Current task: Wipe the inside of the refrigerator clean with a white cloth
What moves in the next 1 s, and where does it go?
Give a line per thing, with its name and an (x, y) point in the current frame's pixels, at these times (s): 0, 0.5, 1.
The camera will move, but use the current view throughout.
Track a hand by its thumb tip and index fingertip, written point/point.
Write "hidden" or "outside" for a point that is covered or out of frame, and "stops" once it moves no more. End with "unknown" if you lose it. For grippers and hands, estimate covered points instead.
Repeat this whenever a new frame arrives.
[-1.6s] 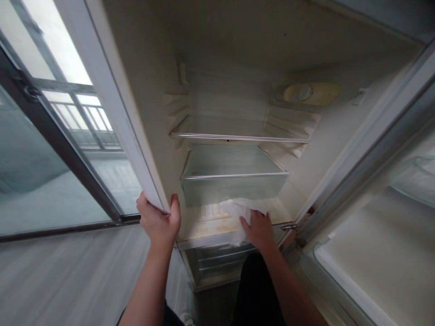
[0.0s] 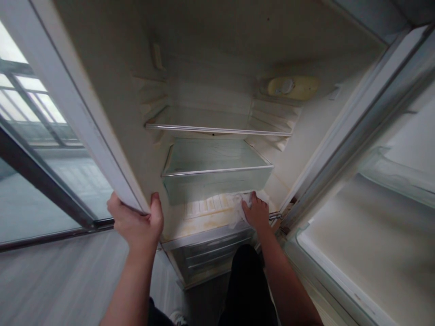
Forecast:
white cloth: (246, 206) (260, 199) (290, 164)
right hand: (244, 202)/(254, 193) (258, 201)/(267, 195) (273, 165)/(281, 163)

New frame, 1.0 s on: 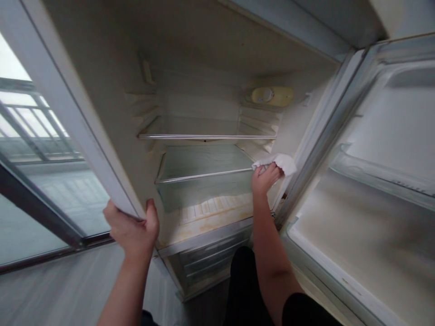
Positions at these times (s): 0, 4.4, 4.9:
clear plastic crisper drawer: (207, 184) (220, 208) (215, 210)
left hand: (154, 205)/(115, 196) (190, 233)/(188, 229) (189, 235)/(188, 228)

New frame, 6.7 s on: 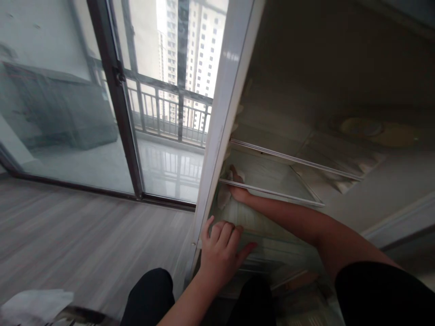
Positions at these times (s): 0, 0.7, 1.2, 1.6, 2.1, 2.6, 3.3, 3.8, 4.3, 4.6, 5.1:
white cloth: hidden (228, 183) (235, 176) (250, 182) (292, 198) (258, 194) (237, 198) (234, 208) (256, 212) (248, 217) (225, 209)
clear plastic crisper drawer: (264, 226) (266, 211) (264, 208) (264, 209) (264, 212) (262, 215) (263, 216) (262, 226) (265, 232) stops
left hand: (253, 240)/(243, 231) (254, 223)/(244, 213) (253, 223)/(244, 213) (253, 223)/(244, 213) (254, 224)/(245, 213) (251, 222)/(244, 212) (253, 223)/(244, 212) (250, 239)/(243, 235) (248, 244)/(241, 238) stops

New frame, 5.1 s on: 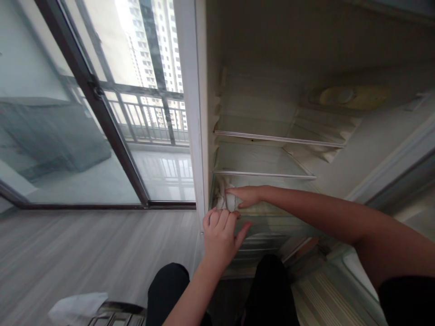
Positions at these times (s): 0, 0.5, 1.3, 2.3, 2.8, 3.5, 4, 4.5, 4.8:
white cloth: (225, 197) (229, 199) (234, 202) (220, 195) (223, 204) (230, 222) (236, 224) (281, 220) (324, 219)
left hand: (247, 222)/(239, 218) (247, 223)/(239, 218) (244, 226)/(235, 209) (229, 222)/(216, 214) (230, 222)/(217, 217) (230, 222)/(215, 211) (230, 221)/(216, 218) stops
right hand: (240, 209)/(225, 196) (235, 214)/(221, 199) (222, 204)/(220, 188) (213, 173)/(199, 182) unknown

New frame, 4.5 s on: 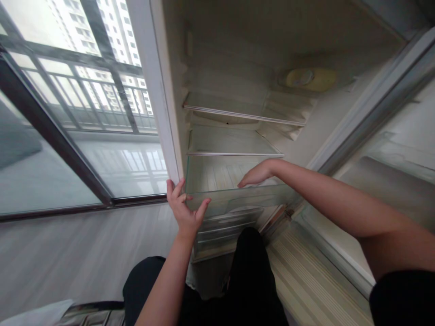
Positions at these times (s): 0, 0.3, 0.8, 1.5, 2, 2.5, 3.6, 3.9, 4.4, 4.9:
white cloth: (255, 193) (288, 189) (261, 194) (219, 202) (272, 190) hidden (203, 187) (203, 182) (218, 171) (210, 158)
right hand: (237, 190)/(244, 191) (273, 190)/(280, 191) unknown

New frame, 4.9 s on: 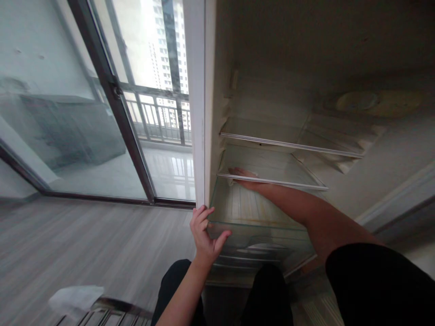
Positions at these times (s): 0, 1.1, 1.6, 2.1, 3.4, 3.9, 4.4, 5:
white cloth: (239, 177) hidden hidden (251, 231) (263, 204) (260, 218) (270, 228) (236, 221)

